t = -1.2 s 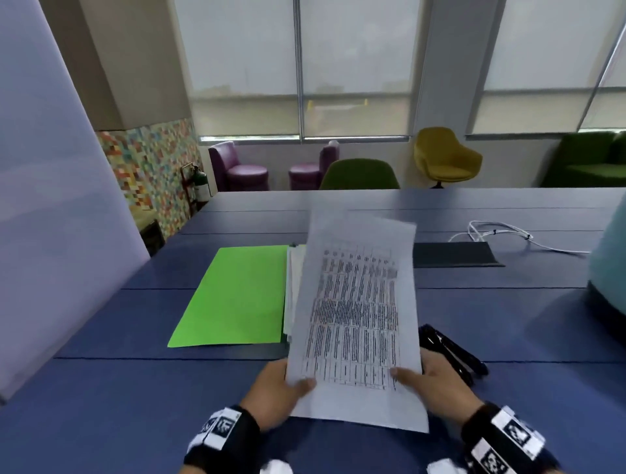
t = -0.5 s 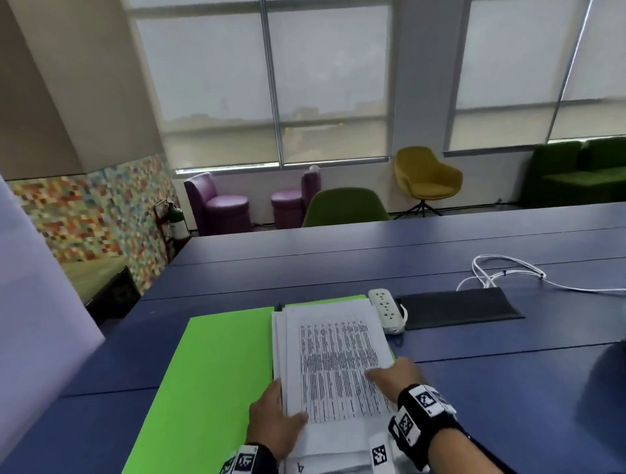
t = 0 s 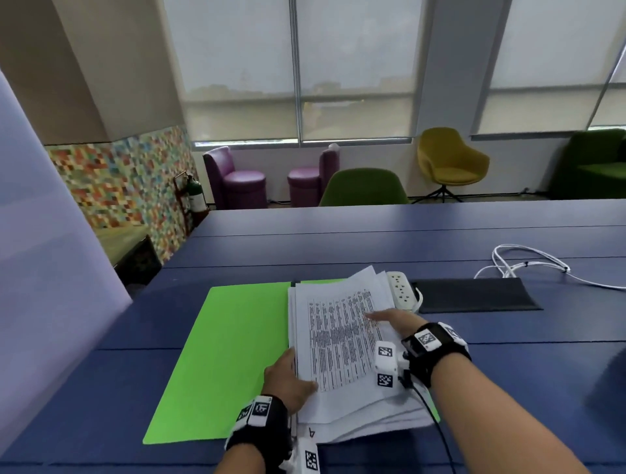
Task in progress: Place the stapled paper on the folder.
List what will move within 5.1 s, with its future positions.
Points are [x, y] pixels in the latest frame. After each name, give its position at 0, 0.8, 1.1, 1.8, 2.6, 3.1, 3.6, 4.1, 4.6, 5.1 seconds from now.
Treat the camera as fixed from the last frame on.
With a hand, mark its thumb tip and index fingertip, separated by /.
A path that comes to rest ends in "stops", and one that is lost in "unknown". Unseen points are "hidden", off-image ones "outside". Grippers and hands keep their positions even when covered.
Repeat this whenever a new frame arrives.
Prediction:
stapled printed paper: [344, 342] [357, 294] [374, 277] [372, 320] [374, 314] [377, 297] [358, 295] [355, 299] [343, 337] [347, 346]
thick stack of white papers: [347, 362] [375, 287] [393, 271] [393, 318] [389, 302] [389, 289] [363, 290] [357, 301] [343, 339] [350, 354]
left hand: [318, 385]/[290, 348] [321, 293]/[315, 283] [328, 267]/[321, 255] [340, 272]/[319, 240] [341, 270]/[334, 242] [342, 253]/[330, 237] [336, 285]/[332, 281] [332, 306]/[313, 313] [305, 354]/[304, 355] [291, 360]/[290, 356]
right hand: [356, 318]/[366, 321] [397, 298]/[398, 292] [403, 287]/[407, 280] [405, 283]/[401, 261] [400, 284]/[400, 258] [401, 258]/[404, 251] [382, 265]/[381, 260] [375, 317]/[387, 323] [363, 338]/[378, 335] [391, 372]/[391, 373]

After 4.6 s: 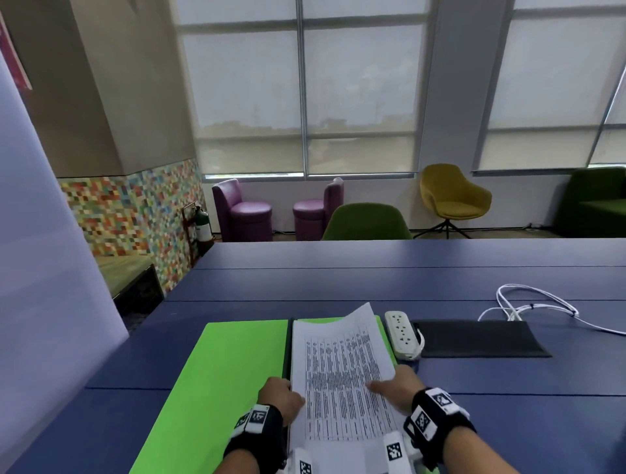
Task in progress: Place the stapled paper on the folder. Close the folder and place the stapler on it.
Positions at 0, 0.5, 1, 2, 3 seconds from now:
stapled printed paper: [340, 383] [344, 394] [344, 404] hidden hidden
thick stack of white papers: [340, 386] [346, 403] [343, 413] hidden hidden
green folder: [254, 391] [254, 391] [263, 401] [351, 400] [353, 384]
black stapler: outside outside outside outside [359, 403]
left hand: [301, 400]/[299, 401] [286, 407]/[285, 402] [177, 443]/[142, 459] [316, 434]/[289, 428] [296, 412]/[305, 404]
right hand: [361, 384]/[378, 381] [391, 425]/[391, 426] outside/[394, 437] outside [362, 418]/[359, 384]

